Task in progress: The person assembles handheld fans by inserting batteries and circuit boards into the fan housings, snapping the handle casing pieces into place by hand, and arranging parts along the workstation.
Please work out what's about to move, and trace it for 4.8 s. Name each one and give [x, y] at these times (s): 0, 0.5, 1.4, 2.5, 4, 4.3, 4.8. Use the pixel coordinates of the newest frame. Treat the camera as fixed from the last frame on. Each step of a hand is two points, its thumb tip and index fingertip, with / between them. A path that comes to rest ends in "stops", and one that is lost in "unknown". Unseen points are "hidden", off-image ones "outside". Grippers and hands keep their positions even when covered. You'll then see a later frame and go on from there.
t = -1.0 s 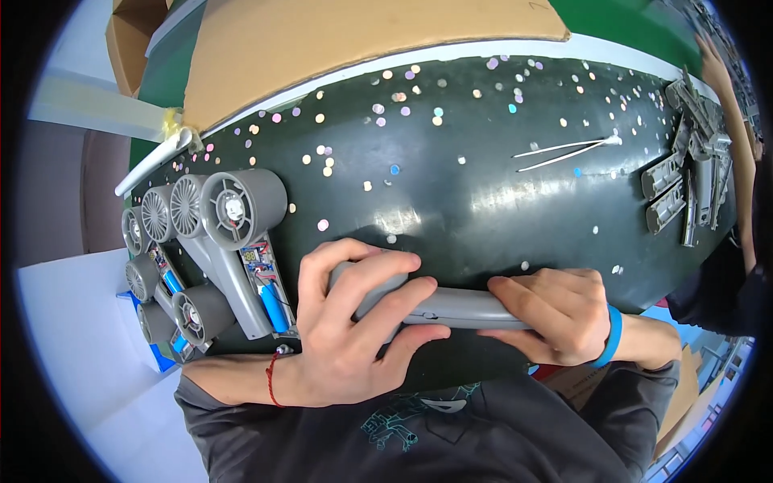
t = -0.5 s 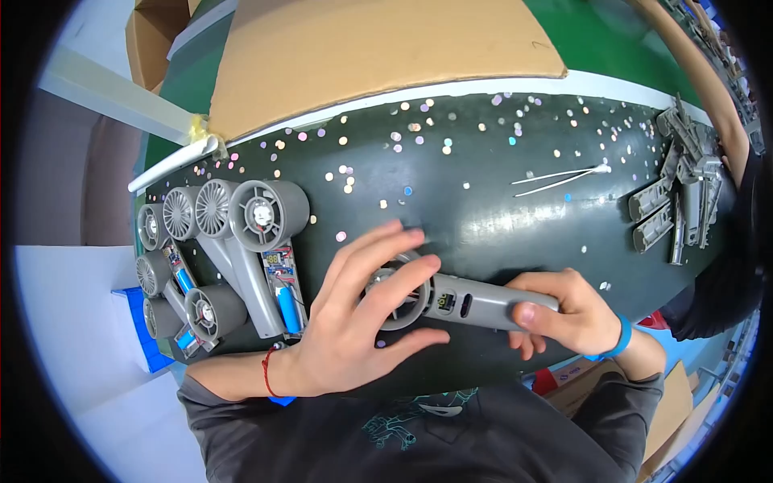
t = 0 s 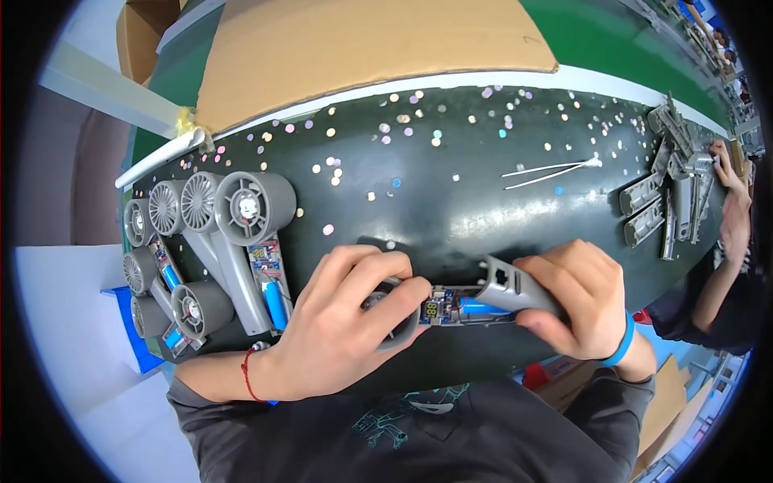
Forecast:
gray handheld fan body with circuit board and blue battery: [437, 308] [425, 335] [426, 357] hidden [425, 320] [436, 316] [438, 320]
gray handle cover with display cutouts: [522, 290] [567, 212] stops
metal tweezers: [553, 171] [548, 169] [479, 315] [492, 321] [529, 226] [540, 249] [540, 249]
left hand: [410, 328]/[426, 288] [401, 352]/[423, 263] [411, 376]/[445, 292] unknown
right hand: [509, 321]/[521, 265] [571, 174]/[561, 154] [512, 303]/[486, 298] [529, 303]/[506, 298] [547, 256]/[545, 221] [485, 348]/[481, 333] [499, 347]/[484, 326]

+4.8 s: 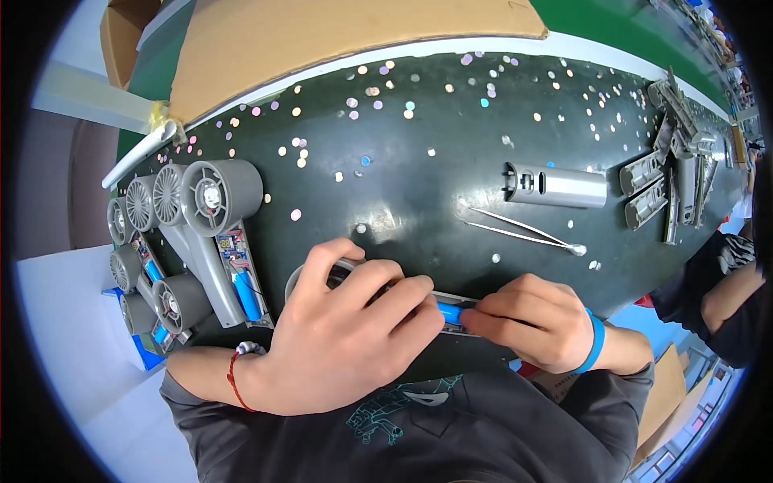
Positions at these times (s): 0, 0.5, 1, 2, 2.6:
gray handheld fan body with circuit board and blue battery: [417, 309] [396, 304] [395, 296] [390, 311] [401, 307]
gray handle cover with display cutouts: [556, 186] [556, 186] [556, 186] [439, 312] [446, 299]
left hand: [417, 322]/[412, 308] [412, 318]/[407, 305] [408, 317]/[412, 290] [367, 324]/[368, 263] [388, 335]/[390, 279]
right hand: [486, 338]/[467, 316] [483, 336]/[463, 316] [476, 320]/[462, 303] [460, 338]/[449, 294] [447, 343]/[448, 296]

